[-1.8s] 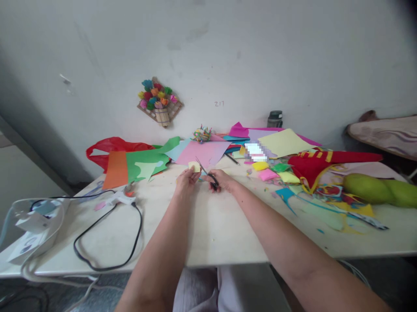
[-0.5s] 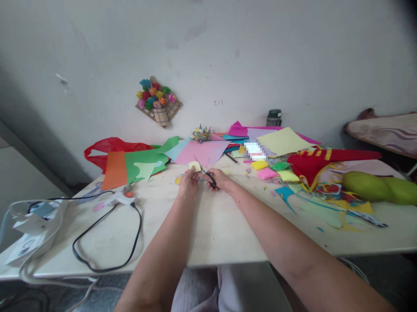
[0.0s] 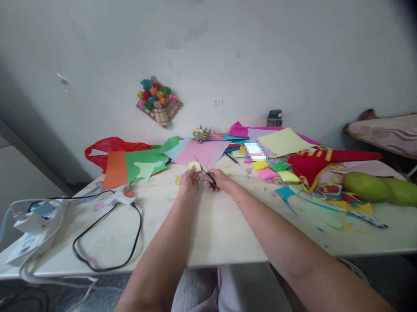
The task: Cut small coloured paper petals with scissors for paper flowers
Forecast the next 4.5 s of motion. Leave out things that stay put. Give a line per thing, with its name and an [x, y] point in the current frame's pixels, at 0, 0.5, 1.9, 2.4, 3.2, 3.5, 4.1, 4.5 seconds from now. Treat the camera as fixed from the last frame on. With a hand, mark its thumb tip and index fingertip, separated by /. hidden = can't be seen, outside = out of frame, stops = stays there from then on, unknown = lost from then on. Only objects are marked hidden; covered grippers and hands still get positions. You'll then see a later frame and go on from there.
black-handled scissors: [208, 175] [209, 174] [213, 168] [211, 169] [212, 173] stops
right hand: [199, 176]/[206, 179] [201, 177]/[207, 177] [205, 174]/[210, 171] [204, 171]/[208, 173] [205, 174]/[211, 177] stops

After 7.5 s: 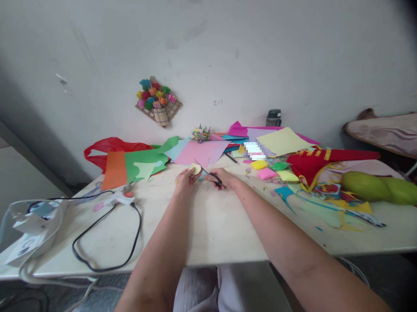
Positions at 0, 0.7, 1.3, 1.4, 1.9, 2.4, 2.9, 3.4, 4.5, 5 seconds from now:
small pale yellow paper piece: [195, 168] [195, 168] [194, 168] [195, 167] [205, 173] [205, 171] [197, 168] stops
left hand: [195, 169]/[194, 168] [195, 169]/[193, 168] [195, 167]/[192, 169] [196, 168]/[194, 168] [209, 175]/[206, 173] [207, 172]/[204, 174] [201, 168]/[198, 169] stops
right hand: [203, 178]/[209, 180] [203, 179]/[210, 180] [202, 176]/[208, 177] [203, 175]/[208, 173] [210, 174]/[210, 168] [210, 173]/[210, 166] [204, 172]/[209, 170] [203, 172]/[208, 175] [202, 177]/[208, 178] [202, 176]/[208, 179]

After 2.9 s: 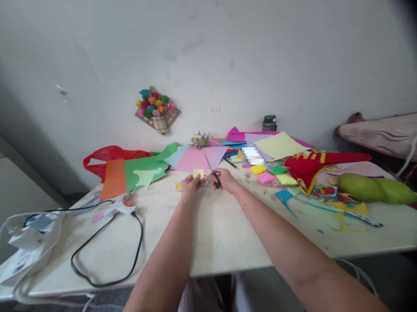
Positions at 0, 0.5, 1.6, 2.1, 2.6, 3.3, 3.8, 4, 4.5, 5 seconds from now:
right hand: [205, 178]/[210, 176] [204, 179]/[209, 181] [203, 183]/[209, 184] stops

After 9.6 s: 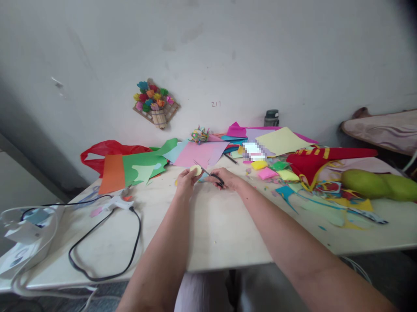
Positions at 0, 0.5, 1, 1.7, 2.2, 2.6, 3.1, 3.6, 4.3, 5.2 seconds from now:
black-handled scissors: [211, 175] [211, 175] [211, 175] [211, 175] [211, 175] [211, 175] [211, 175] [212, 174] [215, 171] [220, 164]
small pale yellow paper piece: [196, 171] [195, 170] [195, 171] [196, 172] [196, 172] [195, 172] [195, 170] [193, 168] [178, 180] hidden
left hand: [198, 169]/[195, 171] [196, 169]/[193, 171] [196, 168]/[194, 170] [198, 169]/[195, 172] [197, 170]/[194, 172] [197, 170]/[194, 172] [196, 169]/[195, 170] [194, 167]/[190, 169] [177, 174]/[175, 175] [202, 179]/[200, 179]
right hand: [205, 180]/[212, 181] [205, 180]/[212, 181] [205, 181]/[212, 181] [205, 180]/[211, 181] [205, 179]/[211, 179] [205, 180]/[211, 179] [206, 180]/[211, 180] [206, 177]/[212, 179] [207, 172]/[213, 174] [213, 169]/[217, 167]

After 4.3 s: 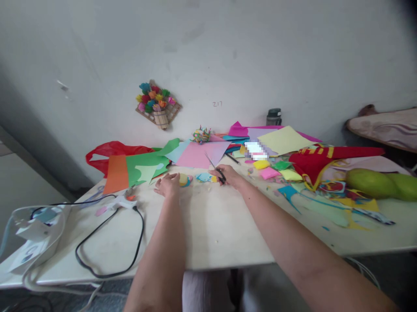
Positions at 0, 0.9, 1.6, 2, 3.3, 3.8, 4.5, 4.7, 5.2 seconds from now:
black-handled scissors: [217, 171] [221, 164] [220, 166] [220, 166] [218, 167] [221, 160] [224, 157] [225, 157] [220, 160]
small light blue paper piece: [203, 177] [203, 177] [204, 174] [204, 172] [204, 170] [209, 172] stops
left hand: [179, 174]/[177, 175] [204, 179]/[202, 178] [201, 176]/[200, 175] [200, 175]/[199, 175] [200, 172]/[198, 172] [206, 173]/[203, 175] [202, 173]/[201, 174] [200, 173]/[198, 173] [209, 171]/[206, 172]
right hand: [208, 172]/[215, 174] [215, 169]/[218, 166] [215, 171]/[220, 169] [215, 171]/[219, 169] [211, 173]/[212, 164] [217, 167]/[218, 160] [219, 164]/[221, 157] [218, 164]/[222, 157] [212, 165]/[217, 160]

